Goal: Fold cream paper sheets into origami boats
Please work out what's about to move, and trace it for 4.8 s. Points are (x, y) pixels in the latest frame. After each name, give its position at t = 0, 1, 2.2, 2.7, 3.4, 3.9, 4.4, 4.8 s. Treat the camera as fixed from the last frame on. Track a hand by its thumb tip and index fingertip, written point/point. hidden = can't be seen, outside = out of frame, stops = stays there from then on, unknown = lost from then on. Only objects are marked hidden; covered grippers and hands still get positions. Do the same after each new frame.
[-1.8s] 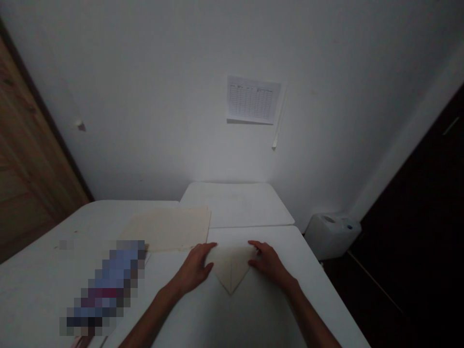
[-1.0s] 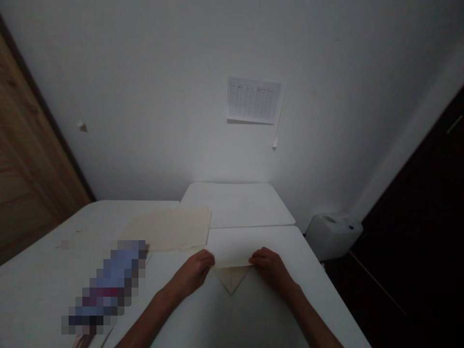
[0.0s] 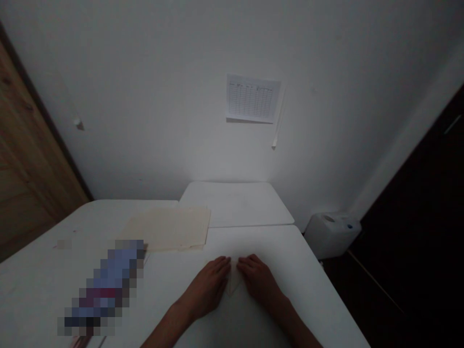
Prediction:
folded cream paper sheet: (233, 274) (231, 275) (234, 271) (234, 256) (228, 264) (222, 265) stops
left hand: (225, 281)/(235, 267) (215, 281)/(218, 267) (217, 265)/(219, 262) (214, 263)/(221, 264) (216, 283)/(223, 276) (215, 273)/(219, 273) (211, 270)/(214, 256) (214, 270)/(218, 274)
right hand: (244, 271)/(236, 269) (256, 276)/(249, 264) (247, 261)/(250, 261) (256, 261)/(252, 263) (240, 278)/(233, 267) (230, 267)/(227, 258) stops

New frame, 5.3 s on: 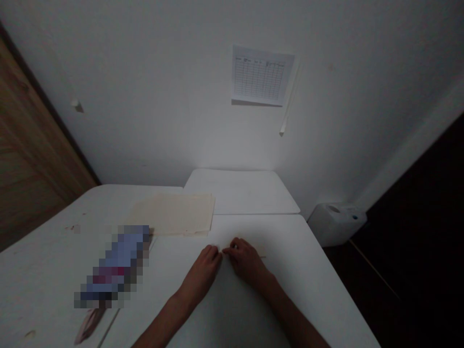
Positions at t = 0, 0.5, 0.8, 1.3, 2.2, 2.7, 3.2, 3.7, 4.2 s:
left hand: (214, 262)/(223, 263) (202, 278)/(221, 267) (212, 265)/(216, 259) (215, 269)/(221, 266) (219, 270)/(226, 258) (216, 276)/(223, 265) (214, 279)/(225, 267) (215, 277)/(227, 266) (217, 269)/(226, 263)
right hand: (231, 254)/(222, 252) (230, 256)/(218, 253) (230, 256)/(218, 254) (230, 257)/(217, 256) (232, 256)/(221, 250) (232, 256)/(222, 250) (231, 256)/(221, 250) (232, 256)/(221, 251) (254, 245)/(253, 235)

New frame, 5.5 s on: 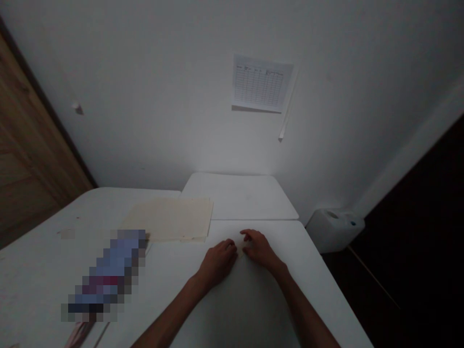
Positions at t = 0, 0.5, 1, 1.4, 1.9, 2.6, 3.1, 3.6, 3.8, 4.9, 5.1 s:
folded cream paper sheet: (240, 246) (239, 247) (241, 248) (241, 249) (241, 250) (244, 250) (243, 249) (244, 251) (243, 252) (232, 253) (232, 253)
left hand: (235, 254)/(236, 254) (234, 253)/(236, 251) (234, 254)/(240, 249) (234, 254)/(239, 252) (234, 254)/(239, 252) (233, 258)/(245, 255) (234, 259)/(246, 256) (234, 259)/(245, 256) (237, 266)/(241, 257) (227, 266)/(226, 259) (226, 265)/(224, 262)
right hand: (249, 249)/(241, 234) (246, 247)/(241, 240) (247, 251)/(240, 251) (249, 251)/(242, 248) (248, 253)/(240, 248) (256, 256)/(250, 250) (250, 256)/(242, 253) (257, 257)/(251, 251) (258, 258)/(251, 251) (256, 256)/(253, 251) (255, 256)/(251, 251)

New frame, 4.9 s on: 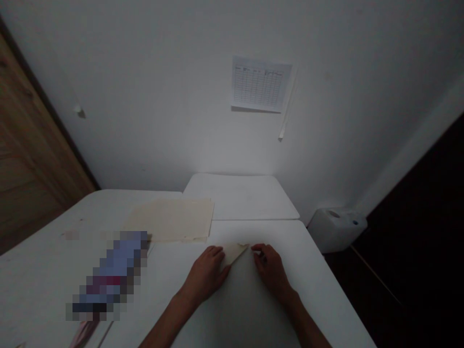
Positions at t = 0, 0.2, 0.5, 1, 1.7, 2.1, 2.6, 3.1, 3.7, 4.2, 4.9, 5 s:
folded cream paper sheet: (233, 253) (233, 253) (233, 254) (235, 247) (236, 251) (234, 253) (232, 258) (233, 260) (231, 254) (233, 259) (233, 264) (233, 264)
left hand: (228, 266)/(227, 259) (227, 265)/(225, 262) (222, 266)/(222, 270) (224, 264)/(229, 260) (226, 262)/(229, 260) (231, 248)/(228, 239) (227, 244)/(230, 248) (222, 254)/(229, 238) (217, 254)/(226, 246) (219, 256)/(228, 249) (228, 247)/(230, 251) (228, 247)/(230, 251)
right hand: (257, 255)/(254, 250) (256, 255)/(252, 251) (254, 256)/(252, 253) (241, 253)/(245, 248) (240, 252)/(241, 249) (239, 256)/(236, 249) (241, 256)/(238, 248) (246, 252)/(243, 251) (248, 247)/(244, 244) (239, 240)/(237, 244) stops

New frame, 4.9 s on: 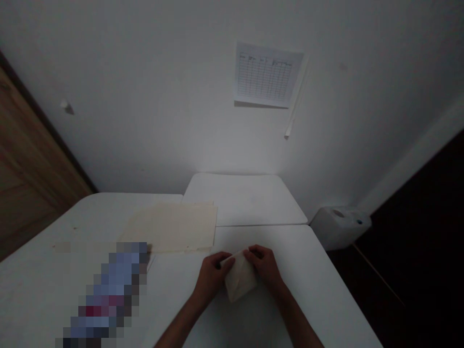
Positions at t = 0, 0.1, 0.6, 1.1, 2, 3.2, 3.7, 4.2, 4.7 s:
left hand: (234, 258)/(236, 261) (234, 258)/(236, 261) (231, 256)/(232, 256) (232, 256)/(232, 258) (238, 286)/(248, 269) (233, 296)/(244, 278) (221, 294)/(232, 280) (219, 292)/(226, 280) (217, 291)/(225, 279)
right hand: (245, 251)/(245, 254) (245, 250)/(244, 254) (248, 250)/(247, 257) (249, 250)/(249, 258) (249, 255)/(249, 260) (251, 266)/(247, 260) (250, 274)/(246, 259) (248, 278)/(246, 260) (247, 281)/(245, 263)

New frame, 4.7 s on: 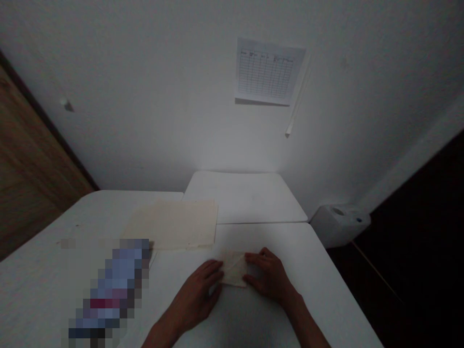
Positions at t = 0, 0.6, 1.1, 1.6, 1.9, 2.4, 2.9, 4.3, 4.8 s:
left hand: (217, 287)/(225, 276) (220, 283)/(229, 278) (229, 266)/(231, 262) (232, 259)/(230, 258) (235, 262)/(233, 265) (232, 259)/(231, 264) (230, 258)/(229, 264) (235, 267)/(241, 255) (236, 269)/(239, 252)
right hand: (247, 278)/(245, 260) (254, 273)/(244, 264) (252, 259)/(251, 267) (250, 261)/(248, 266) (248, 256)/(245, 255) (248, 256)/(246, 260) (250, 256)/(250, 263) (251, 257)/(243, 256) (251, 263)/(240, 251)

